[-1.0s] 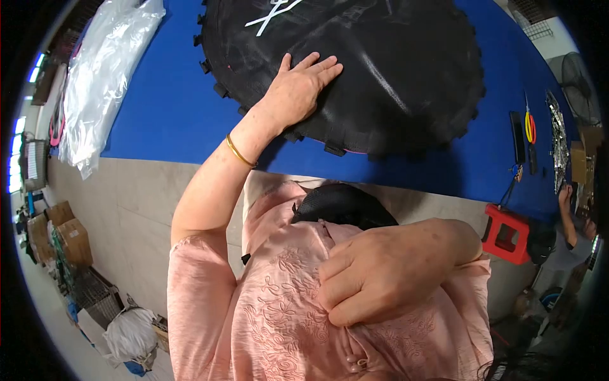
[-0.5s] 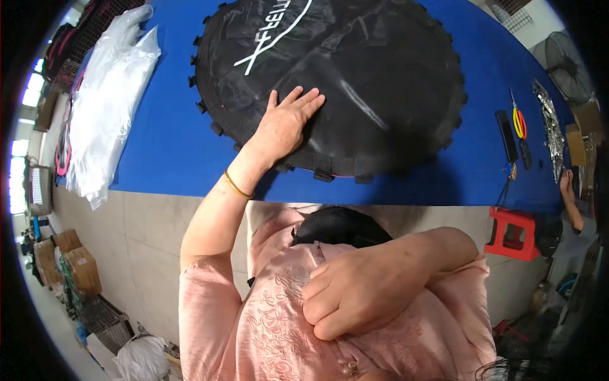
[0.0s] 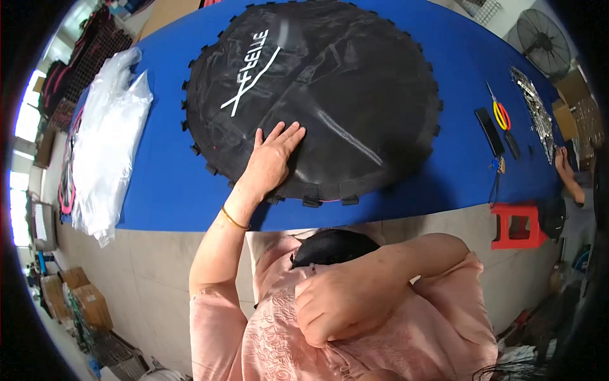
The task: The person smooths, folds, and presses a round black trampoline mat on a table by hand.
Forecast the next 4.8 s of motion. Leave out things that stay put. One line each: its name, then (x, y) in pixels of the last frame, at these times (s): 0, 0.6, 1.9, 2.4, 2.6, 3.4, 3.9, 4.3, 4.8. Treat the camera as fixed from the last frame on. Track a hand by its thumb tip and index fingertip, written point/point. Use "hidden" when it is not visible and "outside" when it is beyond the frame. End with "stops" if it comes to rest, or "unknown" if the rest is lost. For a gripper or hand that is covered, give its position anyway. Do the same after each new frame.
left hand: (279, 156)/(302, 128) (275, 158)/(303, 129) (323, 163)/(344, 143) (332, 167)/(349, 147) (318, 158)/(335, 137) (331, 157)/(352, 136) (367, 174)/(382, 155) (292, 134)/(303, 113) (330, 137)/(325, 116)
right hand: (330, 340)/(333, 334) (329, 333)/(329, 332) (415, 129)/(418, 117) (415, 129)/(419, 117) (417, 129)/(420, 118) (413, 129)/(418, 118) stops

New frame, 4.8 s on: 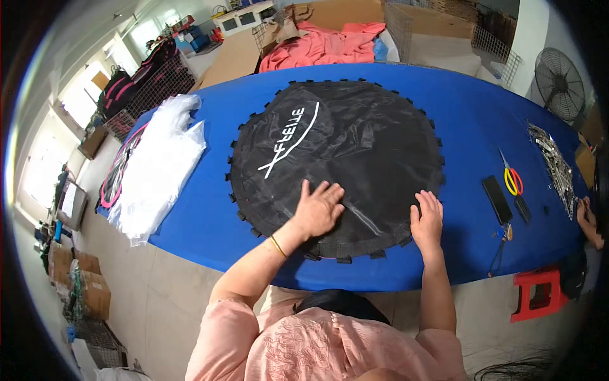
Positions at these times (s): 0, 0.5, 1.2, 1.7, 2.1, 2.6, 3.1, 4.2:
left hand: (339, 207)/(339, 189) (278, 167)/(272, 155) (258, 149)/(253, 140) (316, 167)/(313, 152) (335, 153)/(331, 138) (370, 154)/(367, 140) (304, 161)/(299, 146) (295, 204)/(297, 182)
right hand: (415, 206)/(418, 195) (415, 207)/(419, 195) (403, 186)/(417, 174) stops

